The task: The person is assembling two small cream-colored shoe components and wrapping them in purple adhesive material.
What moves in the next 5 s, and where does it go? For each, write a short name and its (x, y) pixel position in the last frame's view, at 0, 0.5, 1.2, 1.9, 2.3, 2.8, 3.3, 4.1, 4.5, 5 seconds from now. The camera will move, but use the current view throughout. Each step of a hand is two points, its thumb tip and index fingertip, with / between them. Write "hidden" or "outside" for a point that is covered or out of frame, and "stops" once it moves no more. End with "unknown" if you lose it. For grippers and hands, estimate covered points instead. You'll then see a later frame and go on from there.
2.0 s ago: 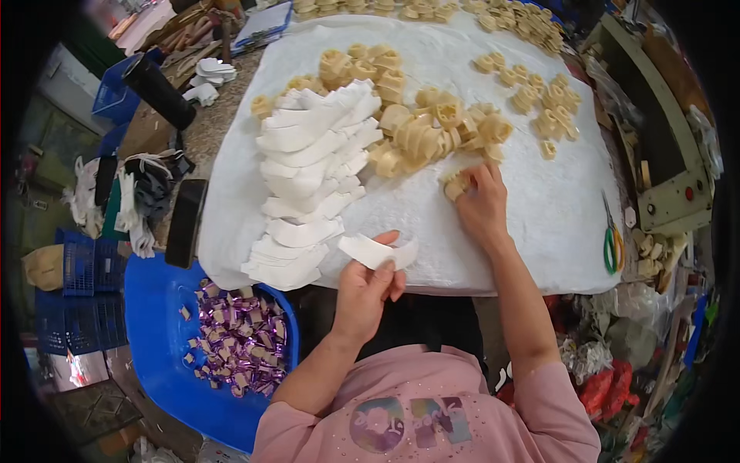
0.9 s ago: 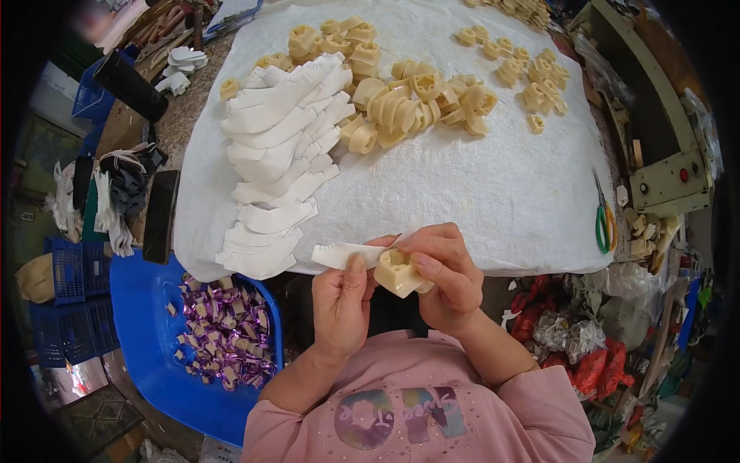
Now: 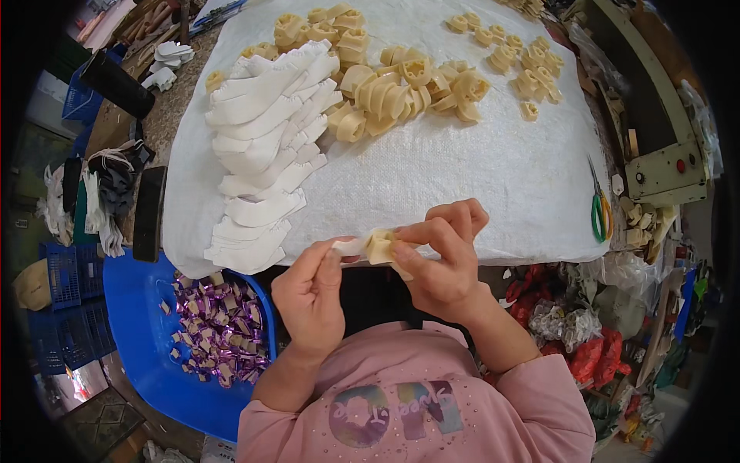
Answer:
cream plastic shoe heel: (380, 247) (391, 244) (384, 258) (378, 273) (397, 266) (400, 279) (394, 270) (405, 277) (406, 258) (389, 274)
purple foil strip with white backing: (351, 247) (381, 243) (390, 243) (400, 244) (406, 256) (409, 274) (382, 263) (396, 269) (392, 260) (377, 259)
left hand: (331, 249)/(347, 235) (368, 259)/(374, 243) (389, 262)/(378, 262) (370, 277)/(368, 281) (384, 280)/(388, 278) (392, 284)/(386, 287) (396, 273)/(383, 257) (404, 272)/(395, 266) (397, 297)/(398, 265) (378, 271)/(381, 227)
right hand: (403, 260)/(396, 250) (403, 267)/(401, 262) (397, 279)/(391, 273) (415, 257)/(401, 251) (434, 261)/(412, 254) (416, 269)/(401, 251) (405, 244)/(391, 219) (414, 267)/(416, 263) (411, 270)/(407, 221) (390, 296)/(388, 252)

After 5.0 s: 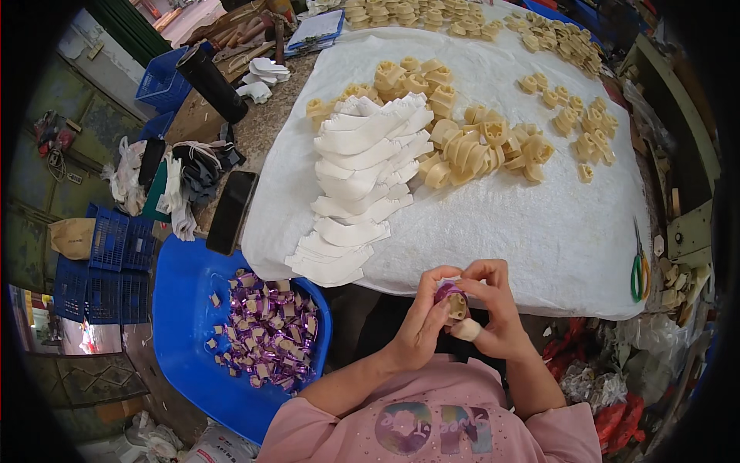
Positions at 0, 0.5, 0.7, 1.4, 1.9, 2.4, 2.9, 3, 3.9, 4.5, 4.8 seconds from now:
cream plastic shoe heel: (454, 304) (451, 311) (440, 294) (444, 281) (454, 304) (456, 305) (451, 294) (447, 290) (381, 284) hidden hidden
purple foil strip with white backing: (446, 291) (444, 306) (434, 280) (442, 278) (445, 312) (450, 296) (456, 278) (450, 275) (381, 278) hidden hidden
left hand: (446, 300)/(453, 265) (452, 310)/(454, 261) (431, 289)/(431, 251) (454, 316)/(429, 241) (444, 311)/(450, 280) (465, 316)/(450, 289) (467, 300)/(445, 282) (464, 296)/(443, 279) (364, 292)/(362, 281) (290, 286)/(288, 269) (330, 263)/(329, 252)
right hand: (452, 323)/(458, 285) (452, 305)/(436, 293) (452, 300)/(433, 276) (442, 296)/(453, 276) (468, 281)/(462, 288) (473, 285)/(454, 286) (476, 276)/(452, 271) (465, 279)/(450, 268) (408, 281)/(408, 258) (357, 238)/(347, 216) (355, 239)/(346, 224)

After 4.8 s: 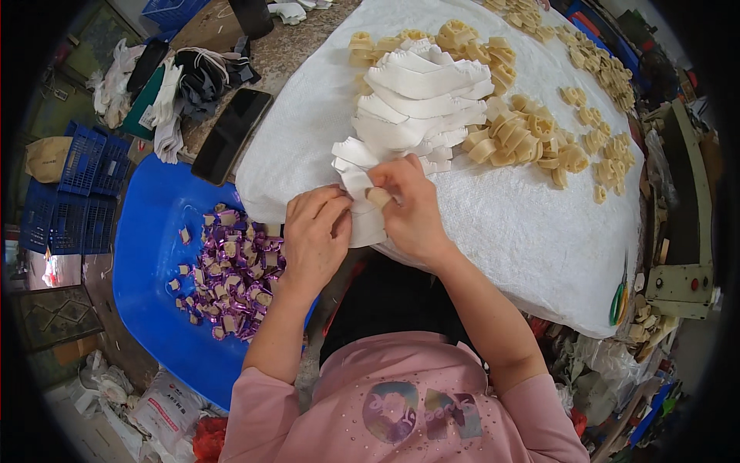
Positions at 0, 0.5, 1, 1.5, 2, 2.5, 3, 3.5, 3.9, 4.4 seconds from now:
cream plastic shoe heel: hidden hidden hidden (547, 184) (521, 208) (556, 215) (495, 274) (487, 278) (484, 266) (478, 265)
purple foil strip with white backing: (356, 181) (469, 207) (454, 233) (442, 223) (484, 203) (494, 202) (456, 241) (457, 254) (458, 249) (461, 264)
cream plastic shoe heel: (572, 159) (572, 159) (572, 159) (555, 180) (526, 207) stops
left hand: (342, 214)/(346, 201) (396, 235)/(396, 206) (447, 234)/(460, 226) (437, 224)/(447, 204) (470, 207)/(488, 195) (487, 201)/(498, 194) (463, 248)/(483, 238) (461, 262)/(481, 249) (459, 258)/(465, 243) (462, 264)/(467, 252)
right hand: (378, 193)/(375, 174) (479, 229)/(493, 195) (564, 189)/(589, 173) (541, 192)/(557, 177) (517, 223)/(535, 205) (558, 219)/(561, 206) (494, 275)/(521, 266) (490, 278)/(513, 272) (490, 274)/(507, 266) (482, 288)/(488, 285)

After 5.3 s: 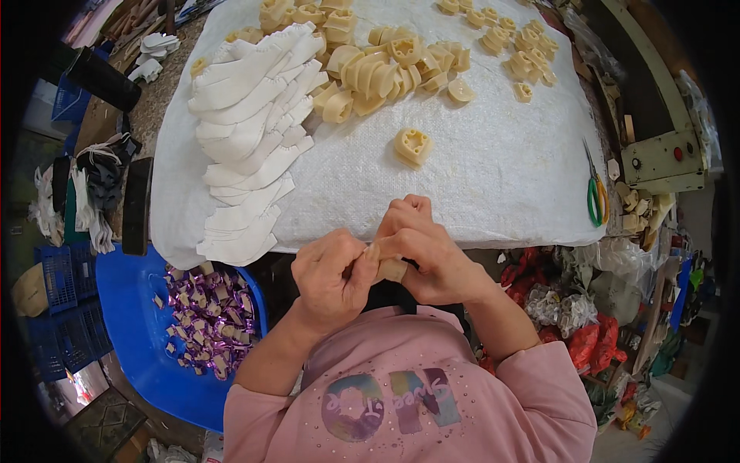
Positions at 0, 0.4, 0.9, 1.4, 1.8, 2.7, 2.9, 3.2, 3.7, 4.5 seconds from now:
cream plastic shoe heel: (375, 249) (366, 238) (372, 267) (379, 249) (387, 266) (382, 242) (386, 242) (378, 235) (373, 254) (371, 259)
purple foil strip with white backing: (351, 243) (351, 244) (388, 239) (359, 264) (397, 266) (360, 239) (367, 242) (391, 243) (362, 243) (368, 252)
left hand: (376, 250)/(365, 253) (360, 248)/(356, 249) (362, 277)/(358, 276) (372, 263)/(373, 260) (372, 269)/(367, 271) (375, 242)/(370, 234) (380, 244)/(370, 235) (378, 252)/(371, 247) (365, 251)/(376, 207) (353, 255)/(358, 206)
right hand: (394, 262)/(382, 259) (385, 256)/(376, 245) (406, 235)/(388, 231) (402, 245)/(380, 241) (390, 259)/(378, 232) (384, 237)/(386, 224) (384, 237)/(390, 227) (394, 249)/(387, 216) (376, 271)/(372, 228) (363, 256)/(344, 248)

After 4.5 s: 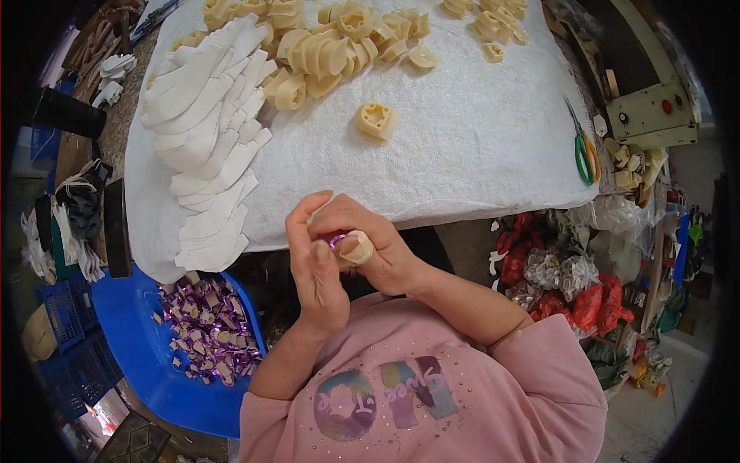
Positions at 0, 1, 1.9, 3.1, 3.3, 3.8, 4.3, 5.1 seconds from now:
cream plastic shoe heel: (341, 248) (324, 223) (354, 239) (326, 229) (308, 240) (168, 336) hidden hidden
purple foil strip with white backing: (336, 241) (321, 216) (350, 223) (325, 226) (306, 237) (168, 335) hidden hidden
purple foil strip with white backing: hidden hidden hidden hidden hidden hidden (200, 250) (303, 137)
left hand: (317, 247)/(321, 194) (338, 262)/(298, 182) (371, 248)/(339, 219) (344, 248)/(329, 237) (316, 251)/(305, 241) (169, 324)/(156, 324) (194, 258)/(206, 256) (186, 257)/(195, 253)
right hand: (332, 246)/(314, 239) (333, 233)/(347, 221) (371, 209)/(355, 218) (339, 235)/(328, 216) (307, 248)/(312, 223) (255, 237)/(231, 227) (228, 263)/(216, 258) (349, 104)/(342, 104)

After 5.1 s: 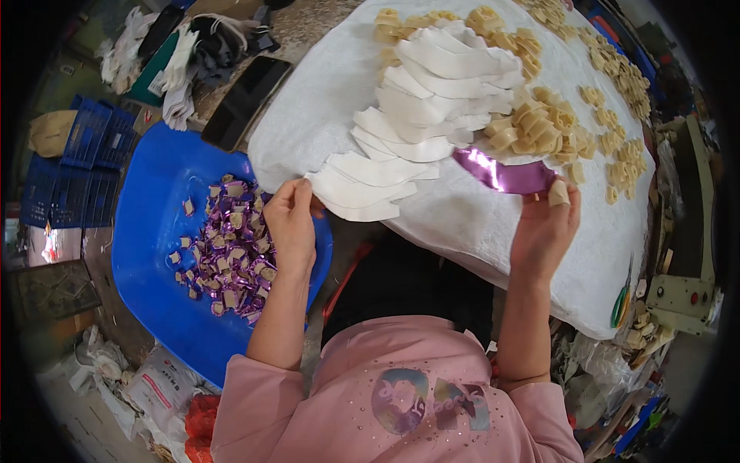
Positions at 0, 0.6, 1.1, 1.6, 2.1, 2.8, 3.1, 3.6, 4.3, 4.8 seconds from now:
cream plastic shoe heel: hidden hidden (527, 203) (555, 188) (526, 247) (505, 264) (501, 255) (494, 253) (502, 267) (484, 236)
purple foil strip with white backing: (506, 175) (479, 230) (500, 202) (521, 240) (473, 211) (473, 241) (476, 235) (487, 245) (497, 232) (504, 222)
cream plastic shoe heel: (537, 196) (537, 196) (536, 193) (551, 202) stops
left hand: (305, 180)/(316, 184) (489, 225)/(490, 194) (496, 205)/(505, 200) (520, 236)/(528, 226) (475, 215)/(490, 208) (482, 246)/(502, 237) (479, 248)/(485, 233) (482, 255)/(486, 244) (501, 264)/(494, 261) (468, 249)/(481, 249)
right hand: (555, 183)/(548, 177) (499, 245)/(518, 227) (526, 214)/(531, 191) (558, 199)/(560, 182) (523, 257)/(549, 235) (508, 260)/(531, 260) (504, 257)/(530, 253) (499, 281)/(499, 268) (491, 281)/(501, 269) (498, 279)/(519, 257)

